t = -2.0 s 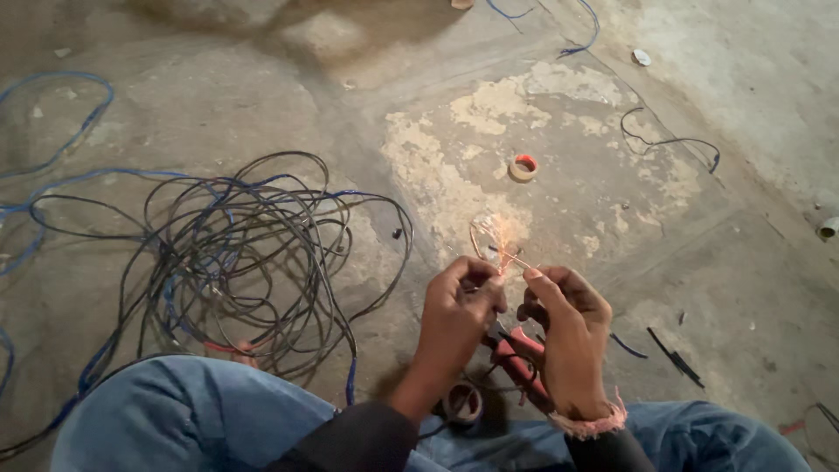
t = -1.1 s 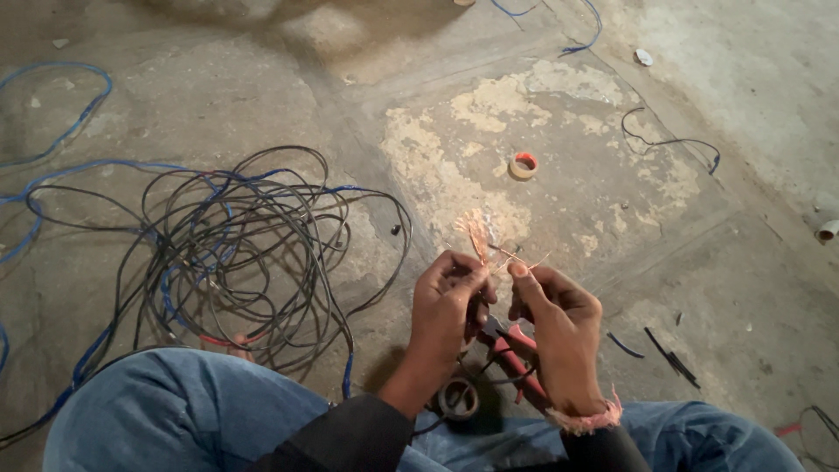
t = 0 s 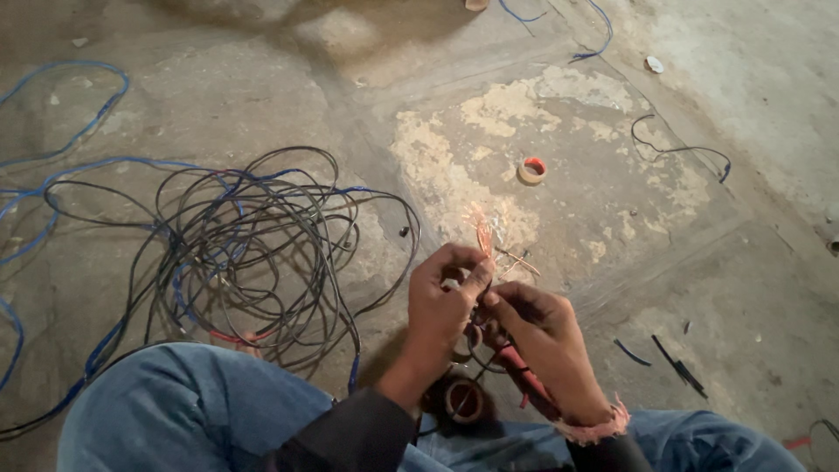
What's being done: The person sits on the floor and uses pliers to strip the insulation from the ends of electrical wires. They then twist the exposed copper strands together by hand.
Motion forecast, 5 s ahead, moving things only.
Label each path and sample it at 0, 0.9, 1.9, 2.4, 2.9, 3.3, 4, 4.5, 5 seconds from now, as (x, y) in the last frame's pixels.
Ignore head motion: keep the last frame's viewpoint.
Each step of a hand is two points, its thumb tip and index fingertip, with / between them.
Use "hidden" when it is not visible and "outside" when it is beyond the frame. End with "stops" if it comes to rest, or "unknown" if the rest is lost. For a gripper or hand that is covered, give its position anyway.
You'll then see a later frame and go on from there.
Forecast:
black wire with stripped copper end: (488, 269) (507, 271) (517, 265) (507, 270) (518, 267) (489, 277) stops
left hand: (488, 266)/(485, 266) (480, 262)/(482, 260) (473, 261)/(476, 262) (470, 251)/(472, 249) (487, 272)/(491, 278) (456, 231)/(457, 222) (461, 253)/(449, 229) (467, 249)/(451, 219) (462, 255)/(444, 224)
right hand: (491, 298)/(480, 300) (506, 287)/(496, 293) (513, 279)/(496, 292) (503, 284)/(492, 293) (513, 281)/(503, 290) (492, 297)/(482, 303) stops

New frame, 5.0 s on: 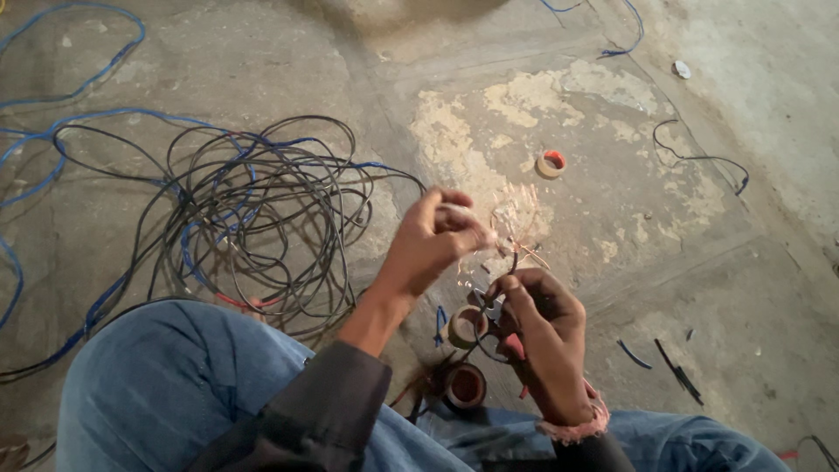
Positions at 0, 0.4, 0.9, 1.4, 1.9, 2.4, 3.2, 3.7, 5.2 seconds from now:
black wire with stripped copper end: (514, 265) (502, 267) (495, 274) (503, 276) (508, 275) (505, 267) (514, 264) (505, 267) (525, 256)
left hand: (486, 241)/(468, 208) (499, 238)/(481, 200) (501, 258)/(482, 209) (514, 257)/(495, 223) (509, 253)/(499, 224) (494, 232)/(473, 200) (495, 240)/(482, 214) (497, 237)/(485, 205) (446, 185)/(465, 215)
right hand: (512, 281)/(500, 286) (500, 288)/(490, 291) (495, 292)/(486, 293) (499, 289)/(487, 289) (506, 284)/(493, 285) (499, 283)/(490, 290) (511, 280)/(500, 287) (503, 282)/(491, 290) (520, 272)/(504, 277)

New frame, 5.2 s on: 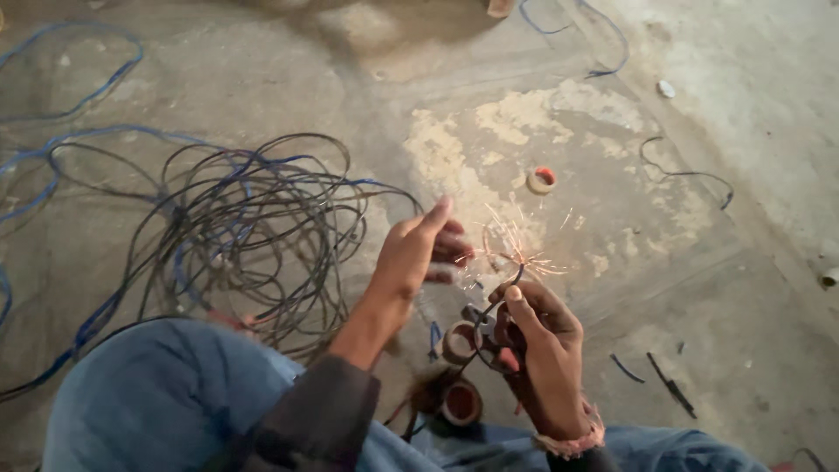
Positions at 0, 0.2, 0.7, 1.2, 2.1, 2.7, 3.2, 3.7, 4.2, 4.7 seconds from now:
black wire with stripped copper end: (518, 275) (546, 262) (541, 256) (474, 236) (473, 233) (463, 242) (453, 239) (442, 244) (449, 234) (452, 235)
left hand: (441, 205)/(459, 234) (458, 263)/(469, 273) (503, 311)/(527, 297) (470, 265)/(472, 265) (467, 233)/(479, 233) (459, 233)/(467, 233) (451, 225)/(459, 240) (445, 227)/(441, 247) (438, 231)/(451, 237) (444, 240)/(454, 238)
right hand: (513, 291)/(498, 295) (540, 282)/(530, 280) (542, 280)/(526, 283) (457, 315)/(443, 354) (440, 334)/(428, 361) (439, 337)/(433, 350) (434, 343)/(429, 350) (436, 338)/(431, 349) (447, 335)/(447, 347) (455, 340)/(452, 356)

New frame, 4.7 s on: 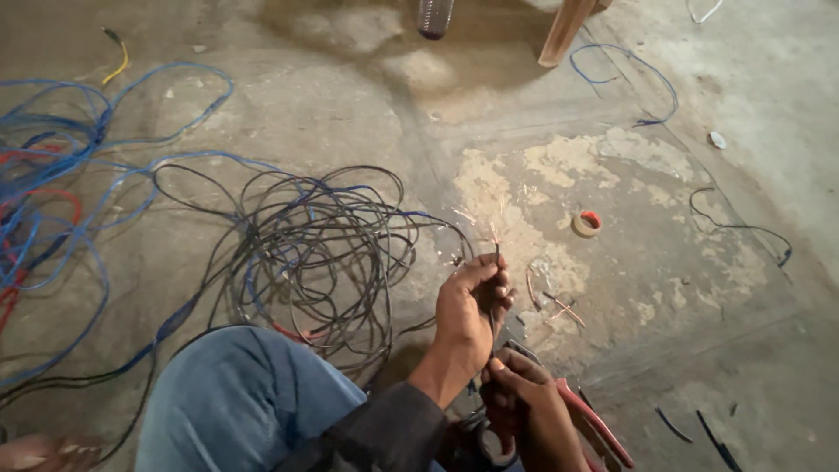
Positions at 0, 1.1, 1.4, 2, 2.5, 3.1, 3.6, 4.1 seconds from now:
black wire with stripped copper end: (497, 262) (490, 262) (486, 262) (476, 256) (475, 257) (505, 262) (526, 265) (520, 276)
left hand: (490, 266)/(499, 265) (485, 244)/(491, 246) (482, 246)/(481, 251) (477, 242)/(471, 242) (474, 241)/(475, 237) (498, 264)/(507, 255) (518, 260)/(529, 267) (518, 263)/(529, 278)
right hand: (496, 364)/(492, 380) (491, 365)/(480, 369) (491, 366)/(476, 364) (487, 359)/(485, 372) (488, 360)/(482, 371) (490, 360)/(486, 372) (507, 356)/(502, 363) (532, 337)/(519, 339)

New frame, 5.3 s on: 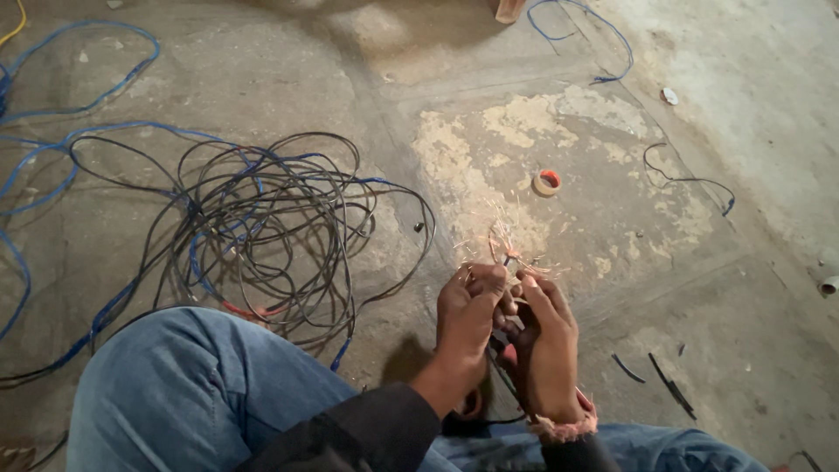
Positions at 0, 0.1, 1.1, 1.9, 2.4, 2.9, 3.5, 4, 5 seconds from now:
black wire with stripped copper end: (505, 267) (504, 266) (486, 256) (480, 249) (485, 235) (475, 235) (463, 226) (439, 237) (488, 265)
left hand: (503, 270)/(504, 276) (501, 266)/(502, 267) (477, 237)/(493, 239) (472, 224)/(485, 233) (471, 213)/(488, 219) (470, 212)/(483, 228) (458, 204)/(464, 213) (445, 211)/(448, 224) (510, 260)/(510, 268)
right hand: (533, 283)/(520, 275) (525, 289)/(510, 280) (479, 314)/(478, 320) (486, 316)/(486, 324) (487, 315)/(486, 322) (476, 320)/(479, 324) (455, 333)/(454, 344) (415, 358)/(420, 371) (522, 301)/(541, 271)

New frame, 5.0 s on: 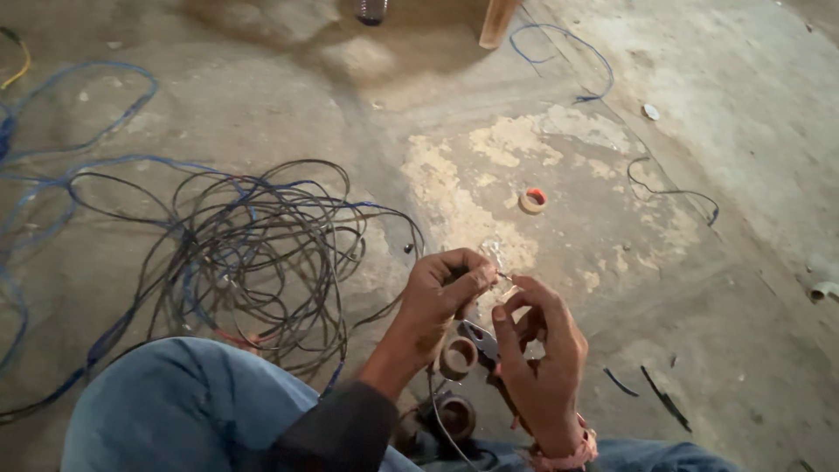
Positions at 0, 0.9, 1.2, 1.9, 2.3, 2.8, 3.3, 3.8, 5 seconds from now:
black wire with stripped copper end: (467, 279) (465, 280) (465, 281) (468, 287) (467, 286) (471, 285) (477, 284) (480, 284) (490, 295)
left hand: (488, 273)/(488, 281) (490, 279)/(488, 281) (488, 276)/(485, 281) (486, 278)/(486, 282) (487, 277)/(486, 283) (487, 276)/(481, 284) (494, 282)/(494, 285) (496, 277)/(497, 285) (495, 284)/(505, 279)
right hand: (500, 313)/(517, 282) (495, 314)/(504, 277) (491, 316)/(500, 279) (492, 314)/(516, 264) (481, 322)/(517, 263) (535, 317)/(537, 312) (492, 341)/(537, 271) (484, 340)/(514, 276) (510, 321)/(501, 327)

